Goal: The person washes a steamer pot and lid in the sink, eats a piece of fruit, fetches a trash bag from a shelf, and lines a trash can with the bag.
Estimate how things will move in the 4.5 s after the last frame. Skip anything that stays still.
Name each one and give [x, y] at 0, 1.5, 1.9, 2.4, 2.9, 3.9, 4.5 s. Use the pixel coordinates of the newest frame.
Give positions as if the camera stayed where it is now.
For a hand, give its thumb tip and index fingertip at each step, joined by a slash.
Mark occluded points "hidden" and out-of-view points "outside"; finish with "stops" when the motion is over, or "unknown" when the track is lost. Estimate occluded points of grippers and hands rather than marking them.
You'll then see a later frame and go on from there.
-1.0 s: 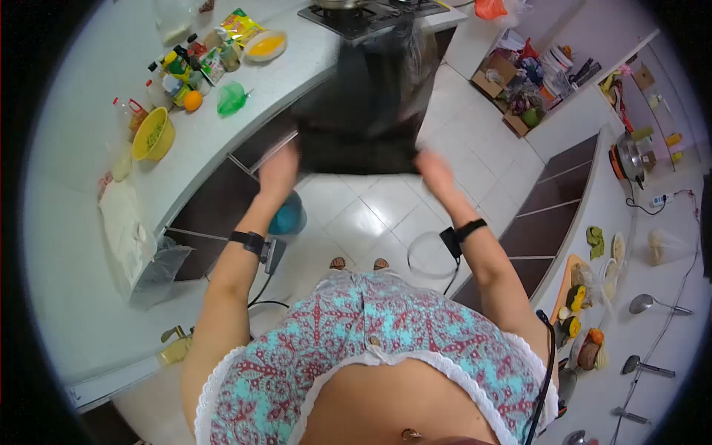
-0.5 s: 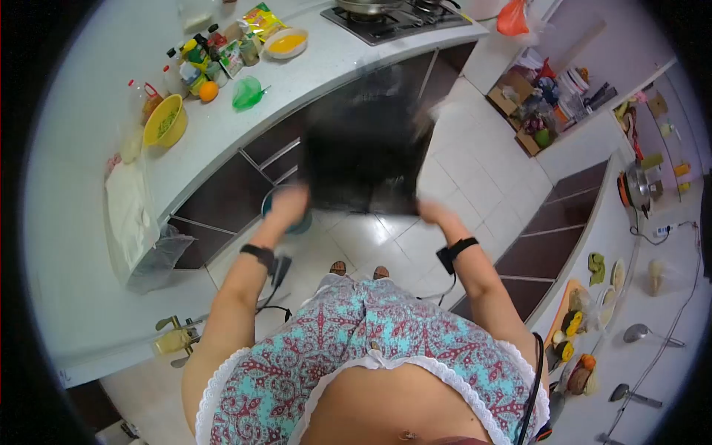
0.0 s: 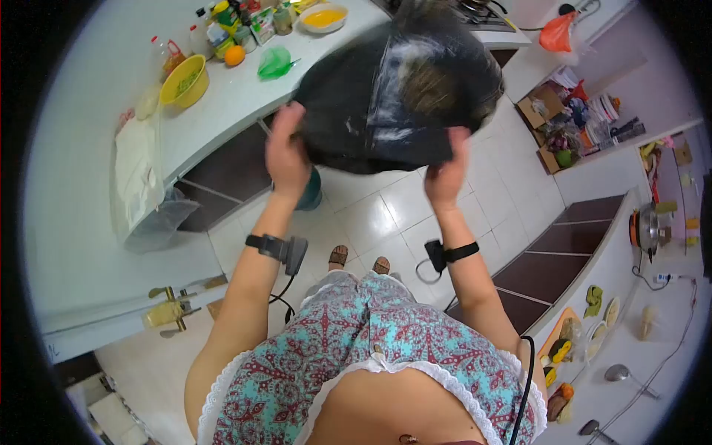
black plastic trash bag: [392, 98] [289, 184] [298, 169] [304, 170] [296, 190] stops
left hand: [293, 153]/[295, 135] [277, 218]/[272, 206] [296, 182]/[291, 175] [318, 199]/[313, 189] [286, 203]/[281, 204] [275, 197]/[268, 192] [276, 198]/[271, 186]
right hand: [435, 168]/[443, 147] [322, 173]/[318, 152] [324, 184]/[318, 182] [326, 178]/[322, 177] [303, 186]/[299, 185] [301, 192]/[302, 192] [299, 172]/[295, 173]

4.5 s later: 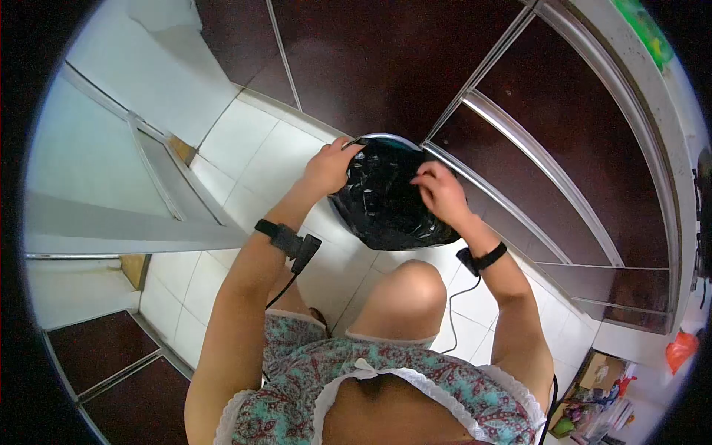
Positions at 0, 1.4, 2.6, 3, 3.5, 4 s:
black plastic trash bag: [389, 200] [363, 202] [367, 214] [368, 215] [367, 216] [363, 210]
left hand: [338, 169]/[356, 143] [306, 180]/[303, 168] [318, 268]/[321, 256] [356, 217]/[361, 215] [360, 219]/[363, 204] [368, 220]/[374, 208]
right hand: [422, 189]/[415, 181] [415, 216]/[415, 201] [418, 254]/[418, 252] [427, 222]/[427, 210] [434, 201]/[426, 196] [433, 221]/[436, 198]

